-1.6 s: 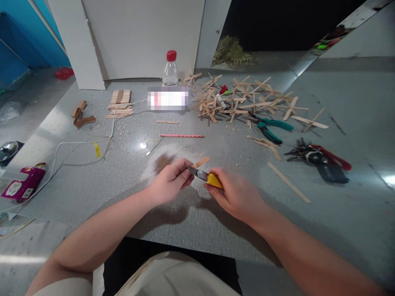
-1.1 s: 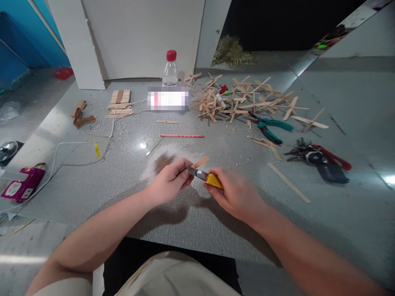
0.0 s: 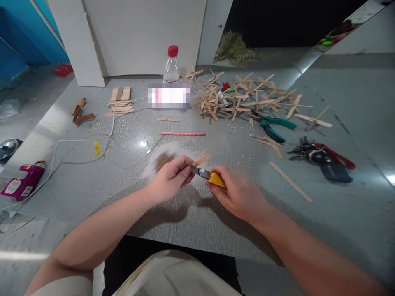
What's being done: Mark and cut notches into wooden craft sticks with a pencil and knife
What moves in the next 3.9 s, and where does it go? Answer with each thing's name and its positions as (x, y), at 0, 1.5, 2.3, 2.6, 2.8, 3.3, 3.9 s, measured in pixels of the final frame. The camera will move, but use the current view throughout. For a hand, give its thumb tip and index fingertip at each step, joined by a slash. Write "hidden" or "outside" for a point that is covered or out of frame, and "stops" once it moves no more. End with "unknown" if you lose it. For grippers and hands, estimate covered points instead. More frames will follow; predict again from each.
right hand: (208, 182)/(211, 177) (211, 183)/(210, 183) (208, 182)/(213, 188) (208, 183)/(214, 189) (209, 184)/(214, 189) (208, 184)/(217, 191) (208, 182)/(213, 187)

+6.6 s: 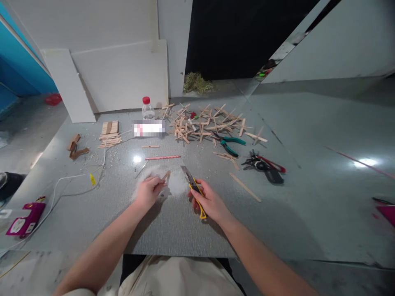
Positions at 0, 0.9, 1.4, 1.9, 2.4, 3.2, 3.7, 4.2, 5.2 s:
yellow and black utility knife: (195, 190) (181, 187) (177, 186) (176, 186) (173, 182) (174, 184) (175, 183) stops
wooden craft stick: (165, 177) (167, 171) stops
left hand: (165, 183)/(163, 184) (161, 178)/(162, 178) (163, 179)/(164, 176) (162, 177)/(164, 175) (162, 178)/(165, 175) (162, 175)/(164, 178) stops
right hand: (189, 189)/(187, 186) (182, 192)/(178, 179) (180, 192)/(173, 176) (181, 194)/(173, 175) (180, 191)/(171, 172) (178, 190)/(170, 173) (178, 187)/(170, 173) stops

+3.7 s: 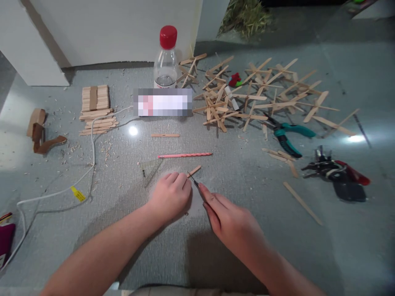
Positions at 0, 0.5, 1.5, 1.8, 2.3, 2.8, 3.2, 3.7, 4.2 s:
right hand: (209, 205)/(197, 184) (208, 207)/(199, 186) (208, 202)/(198, 184) (210, 206)/(200, 185) (208, 209)/(202, 189) (211, 211)/(204, 192) (215, 210)/(203, 192) (212, 205)/(201, 188) (214, 211)/(203, 191)

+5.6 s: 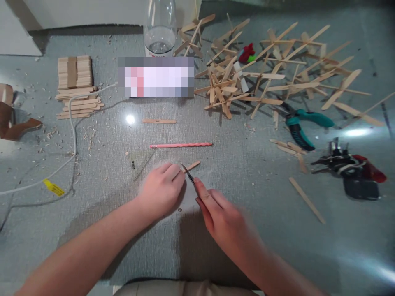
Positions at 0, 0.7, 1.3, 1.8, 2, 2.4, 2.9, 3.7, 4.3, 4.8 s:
right hand: (202, 202)/(194, 181) (207, 208)/(201, 186) (204, 203)/(196, 180) (206, 206)/(200, 182) (203, 201)/(196, 177) (205, 208)/(198, 185) (201, 203)/(195, 181) (202, 202)/(194, 179) (205, 213)/(200, 190) (206, 209)/(201, 187)

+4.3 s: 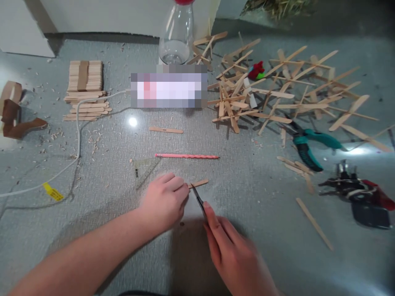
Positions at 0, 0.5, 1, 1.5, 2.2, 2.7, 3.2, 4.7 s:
yellow and black utility knife: (205, 214) (204, 211) (206, 208) (219, 212) (225, 212) (220, 216) (216, 218) (208, 213)
left hand: (184, 189)/(182, 198) (188, 190)/(182, 201) (184, 188)/(180, 198) (183, 185)/(181, 194) (184, 180)/(187, 184) (186, 186)/(184, 190) (187, 190)/(184, 193) (189, 188)/(183, 197)
right hand: (208, 229)/(206, 205) (210, 225)/(206, 202) (210, 220)/(206, 196) (219, 224)/(225, 201) (224, 221)/(225, 195) (219, 223)/(218, 197) (217, 225)/(211, 199) (214, 224)/(206, 199)

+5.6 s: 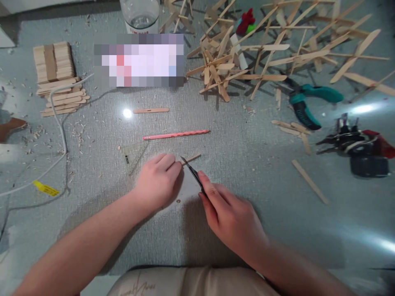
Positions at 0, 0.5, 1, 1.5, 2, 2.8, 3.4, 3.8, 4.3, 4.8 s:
yellow and black utility knife: (201, 184) (217, 190) (217, 187) (219, 187) (212, 191) (210, 193) (207, 192) (206, 189) (209, 195) (214, 195)
wooden craft stick: (186, 163) (182, 159) (181, 156) (181, 155) (186, 163) stops
left hand: (176, 167)/(175, 177) (172, 163)/(172, 173) (174, 159)/(176, 162) (174, 157)/(175, 160) (180, 165)/(179, 170) (183, 172)/(184, 169) (185, 174)/(185, 170) (184, 173)/(183, 173) (179, 174)/(180, 176) (180, 173)/(179, 177)
right hand: (205, 195)/(199, 173) (216, 201)/(217, 177) (215, 194)/(212, 170) (217, 195)/(214, 170) (214, 198)/(206, 174) (213, 200)/(206, 176) (213, 202)/(206, 179) (212, 198)/(202, 176) (211, 200)/(204, 180) (213, 200)/(208, 180)

